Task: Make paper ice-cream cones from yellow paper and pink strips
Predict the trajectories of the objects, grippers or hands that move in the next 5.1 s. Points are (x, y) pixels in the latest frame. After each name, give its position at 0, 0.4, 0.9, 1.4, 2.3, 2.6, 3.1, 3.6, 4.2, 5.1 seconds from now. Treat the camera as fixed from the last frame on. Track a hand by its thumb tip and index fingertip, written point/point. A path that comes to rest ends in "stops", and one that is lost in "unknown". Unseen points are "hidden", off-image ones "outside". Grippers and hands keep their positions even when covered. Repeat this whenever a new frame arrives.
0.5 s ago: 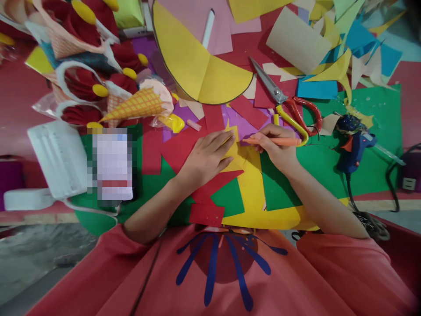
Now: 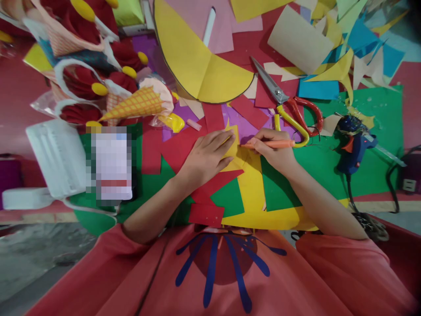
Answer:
orange marker pen: (268, 144) (268, 144) (268, 145) (277, 143) (268, 149) (271, 150) (268, 152) (271, 150) (273, 141) (271, 140)
left hand: (230, 156)/(236, 138) (231, 156)/(235, 139) (230, 152)/(233, 134) (230, 153)/(232, 132) (231, 152)/(230, 130) (230, 152)/(231, 130) (231, 152)/(231, 130) (231, 152)/(231, 131) (235, 164)/(242, 153) (235, 163)/(241, 152)
right hand: (246, 139)/(254, 150) (248, 139)/(253, 149) (249, 139)/(252, 149) (257, 137)/(257, 146) (247, 146)/(251, 154) (252, 144)/(254, 154) (247, 151)/(252, 160) (250, 150)/(255, 158) (256, 133)/(257, 143) (253, 133)/(255, 142)

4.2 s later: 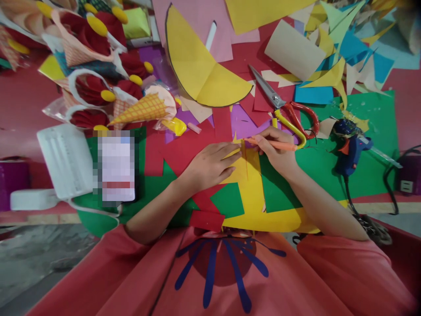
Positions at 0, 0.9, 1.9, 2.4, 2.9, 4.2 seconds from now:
left hand: (234, 166)/(241, 155) (235, 165)/(240, 155) (231, 160)/(237, 144) (230, 158)/(236, 141) (230, 157)/(234, 140) (234, 161)/(233, 136)
right hand: (254, 136)/(255, 146) (252, 136)/(254, 144) (249, 139)/(251, 147) (251, 138)/(253, 148) (251, 139)/(256, 150) (248, 145)/(253, 154)

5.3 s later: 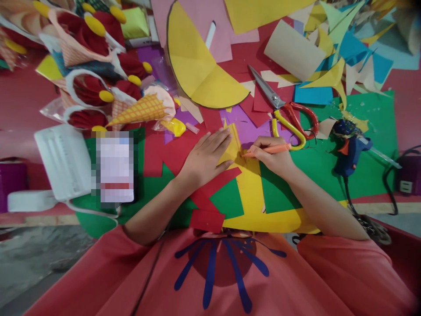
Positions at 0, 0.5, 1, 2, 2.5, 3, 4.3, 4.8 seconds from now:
orange marker pen: (267, 151) (267, 153) (268, 153) (271, 140) (272, 148) (270, 143) stops
left hand: (233, 161)/(232, 136) (233, 161)/(232, 136) (233, 161)/(232, 136) (230, 162)/(240, 150) stops
right hand: (249, 148)/(251, 157) (250, 154)/(254, 161) (250, 153)/(256, 161) (255, 138)/(249, 133) (255, 143)/(253, 142) (254, 140)/(253, 139) (250, 134)/(253, 143) (250, 136)/(252, 143)

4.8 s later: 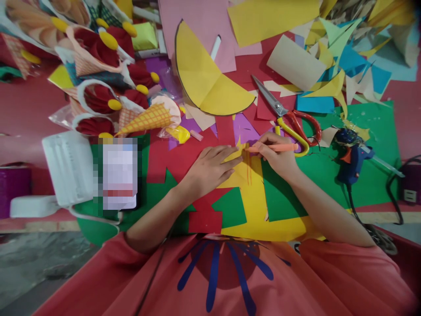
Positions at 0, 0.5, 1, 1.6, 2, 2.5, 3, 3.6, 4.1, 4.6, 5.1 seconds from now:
left hand: (232, 167)/(242, 159) (231, 165)/(238, 151) (231, 165)/(238, 151) (230, 165)/(237, 152) (231, 165)/(237, 151) (232, 166)/(237, 151) (227, 160)/(233, 147) (229, 161)/(234, 146) (231, 163)/(233, 143) (232, 163)/(233, 143) (226, 159)/(231, 143)

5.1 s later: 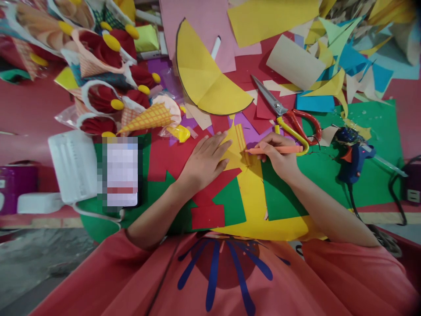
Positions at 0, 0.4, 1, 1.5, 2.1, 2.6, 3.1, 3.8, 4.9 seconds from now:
left hand: (226, 158)/(231, 142) (227, 160)/(237, 153) (228, 161)/(239, 155) (228, 161)/(239, 155) (228, 161)/(239, 155) (228, 161)/(238, 155) (227, 161)/(238, 155) (227, 161)/(238, 155) (234, 170)/(239, 165)
right hand: (257, 143)/(258, 151) (254, 147)/(256, 156) (252, 147)/(257, 157) (252, 149)/(257, 158) (252, 155)/(257, 162) (253, 155)/(257, 163) (254, 150)/(257, 158) (258, 147)/(260, 156) (255, 141)/(254, 149)

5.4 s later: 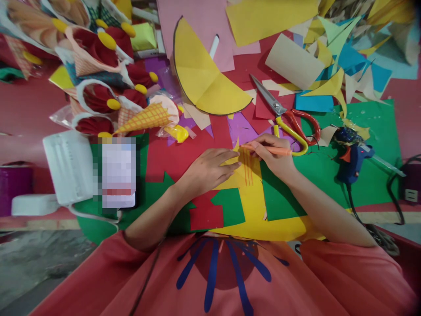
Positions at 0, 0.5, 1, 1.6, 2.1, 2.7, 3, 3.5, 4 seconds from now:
left hand: (233, 170)/(239, 165) (233, 170)/(239, 165) (232, 170)/(239, 165) (227, 164)/(237, 159) (227, 164)/(238, 159) (228, 163)/(238, 154) (228, 162)/(238, 153) (226, 160)/(237, 150) (225, 160)/(235, 155)

